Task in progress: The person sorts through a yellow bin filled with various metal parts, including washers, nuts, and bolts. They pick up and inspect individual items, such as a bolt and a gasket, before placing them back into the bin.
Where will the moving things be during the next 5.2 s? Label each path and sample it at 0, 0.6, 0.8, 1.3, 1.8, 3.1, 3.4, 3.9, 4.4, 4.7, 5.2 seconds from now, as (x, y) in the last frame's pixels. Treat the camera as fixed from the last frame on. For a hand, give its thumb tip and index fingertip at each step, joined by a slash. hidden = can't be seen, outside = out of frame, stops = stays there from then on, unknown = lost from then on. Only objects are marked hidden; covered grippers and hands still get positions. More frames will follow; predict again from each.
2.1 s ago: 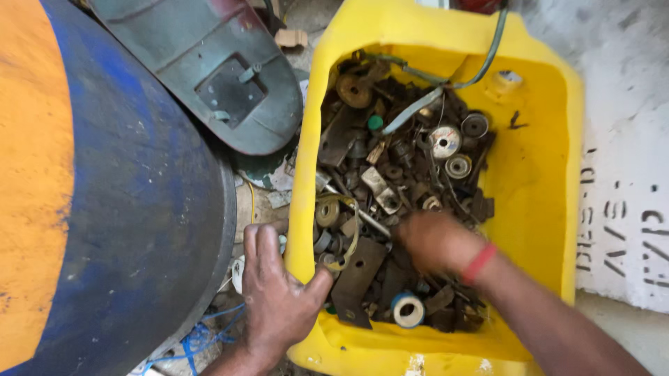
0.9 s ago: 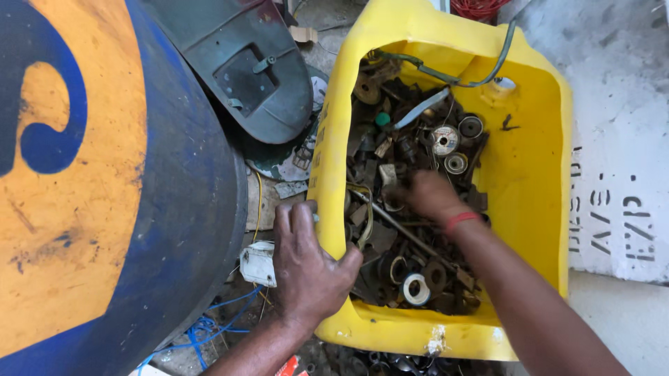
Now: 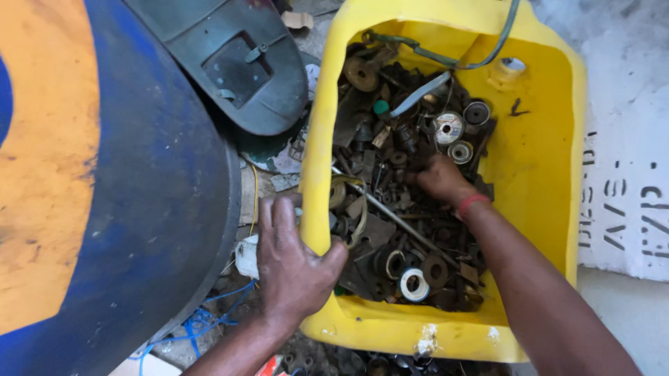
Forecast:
yellow plastic bin: (444, 180) (448, 181) (448, 186) (451, 183) (451, 192) (448, 175) (447, 177) (435, 197) (335, 218) (339, 234) (396, 239)
bolt with gray-green head: hidden hidden hidden (404, 178) (443, 200) hidden hidden hidden hidden hidden hidden
silver open-ended wrench: hidden hidden hidden hidden hidden hidden (433, 151) (408, 207) outside outside hidden
left hand: (332, 240)/(303, 205) (332, 239)/(301, 205) (333, 236)/(301, 201) (336, 239)/(301, 210) (334, 241)/(301, 214) (334, 237)/(304, 205) (338, 235)/(305, 205) (360, 235)/(312, 194) (309, 239)/(280, 204) (326, 231)/(295, 196) (338, 266)/(291, 236)
right hand: (400, 182)/(404, 173) (398, 191)/(397, 174) (404, 187)/(401, 173) (417, 180)/(396, 165) (448, 210)/(435, 191) (440, 150)/(435, 135) (432, 157)/(432, 147) (428, 203)/(416, 177) outside outside (459, 161)/(446, 153)

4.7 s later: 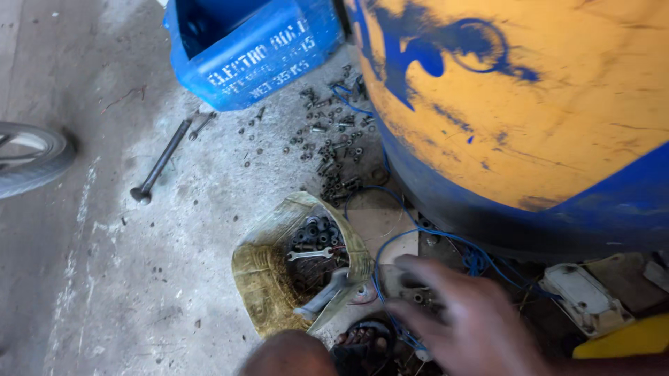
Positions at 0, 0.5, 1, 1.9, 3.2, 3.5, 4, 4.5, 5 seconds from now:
yellow plastic bin: (632, 343) outside outside outside outside outside outside outside outside
left hand: (628, 329)/(623, 282) (625, 360)/(619, 304) (654, 346)/(659, 302) outside (665, 336)/(667, 296) outside (667, 340)/outside outside outside
right hand: (407, 315)/(412, 276) outside outside outside outside outside outside outside outside

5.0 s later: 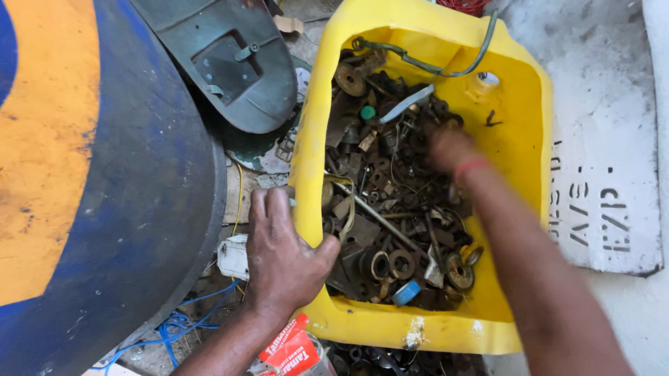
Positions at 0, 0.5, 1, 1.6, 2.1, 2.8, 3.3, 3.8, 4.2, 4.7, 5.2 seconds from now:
bent gray strip: (407, 103) (407, 103) (407, 103) (407, 103) (407, 103) (398, 95) (489, 73) (484, 113) (480, 145) stops
right hand: (431, 151)/(430, 126) (450, 137)/(457, 133) (427, 145)/(447, 136) (408, 164)/(415, 154) (406, 163)/(422, 158) (364, 132)/(373, 124) (474, 113)/(472, 128) (431, 98)/(436, 90) (412, 135)/(415, 137) (411, 187)/(417, 185) (342, 96)/(357, 92)

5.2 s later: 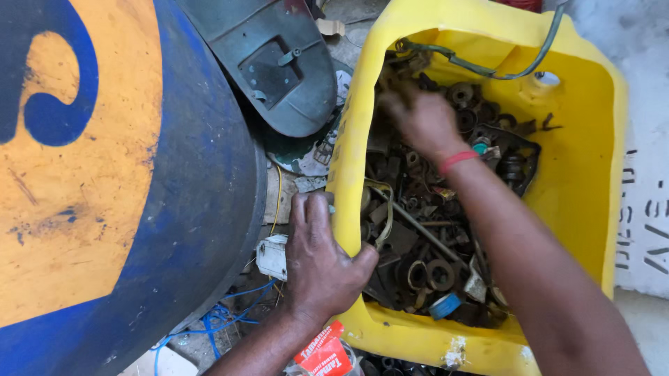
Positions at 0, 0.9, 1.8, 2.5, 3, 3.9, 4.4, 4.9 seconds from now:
yellow plastic bin: (476, 188) (493, 193) (490, 191) (481, 191) (488, 185) (491, 212) (494, 225) (503, 230)
steel hex bolt: hidden hidden hidden hidden hidden (426, 161) (437, 204) (430, 185)
right hand: (384, 101)/(400, 96) (457, 121)/(460, 113) (353, 131)/(360, 109) (457, 111)/(475, 99) (444, 97)/(444, 97) (430, 168)/(414, 146) (440, 197)/(403, 179) (445, 194)/(428, 170)

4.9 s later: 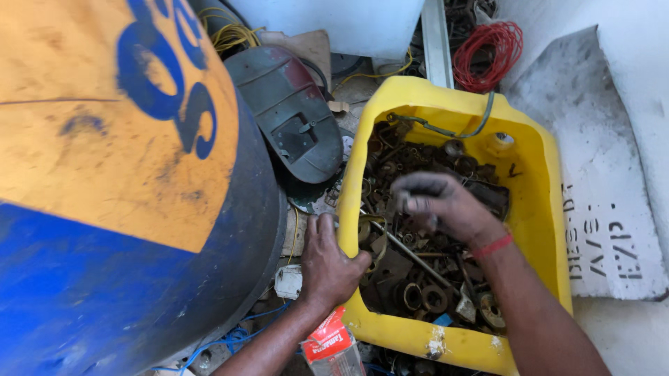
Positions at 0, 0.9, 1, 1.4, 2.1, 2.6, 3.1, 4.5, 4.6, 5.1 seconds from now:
yellow plastic bin: (455, 228) (450, 203) (449, 203) (451, 205) (449, 200) (449, 199) (451, 202) (451, 201) (450, 202) (456, 204)
white ring gasket: (375, 240) (375, 240) (375, 240) (375, 240) (375, 240) (375, 240) (374, 233) (408, 188) (406, 188) (471, 210)
bent green cable: (458, 136) (458, 136) (458, 136) (458, 136) (423, 122) (391, 125) stops
long steel rod: (413, 256) (413, 256) (413, 256) (413, 256) (413, 256) (413, 256) (420, 233) (442, 178) stops
left hand: (360, 248)/(333, 224) (358, 241)/(338, 214) stops
right hand: (413, 206)/(402, 192) (382, 176)/(381, 145) (418, 168)/(417, 148) (416, 151)/(412, 147) (424, 162)/(426, 154) (379, 179)/(386, 179) (379, 203)/(390, 195) (428, 182)/(444, 171) (426, 175)/(437, 167) (445, 166)/(450, 169)

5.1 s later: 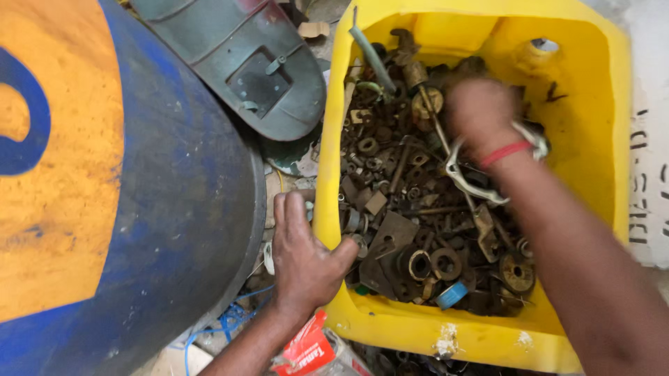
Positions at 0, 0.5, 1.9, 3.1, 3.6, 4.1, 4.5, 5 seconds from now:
right hand: (461, 104)/(468, 107) (412, 105)/(400, 98) (372, 162)/(366, 154) (378, 205)/(392, 179) (378, 152)/(389, 136) (404, 136)/(407, 124) (386, 143)/(382, 125) (382, 168)/(380, 166)

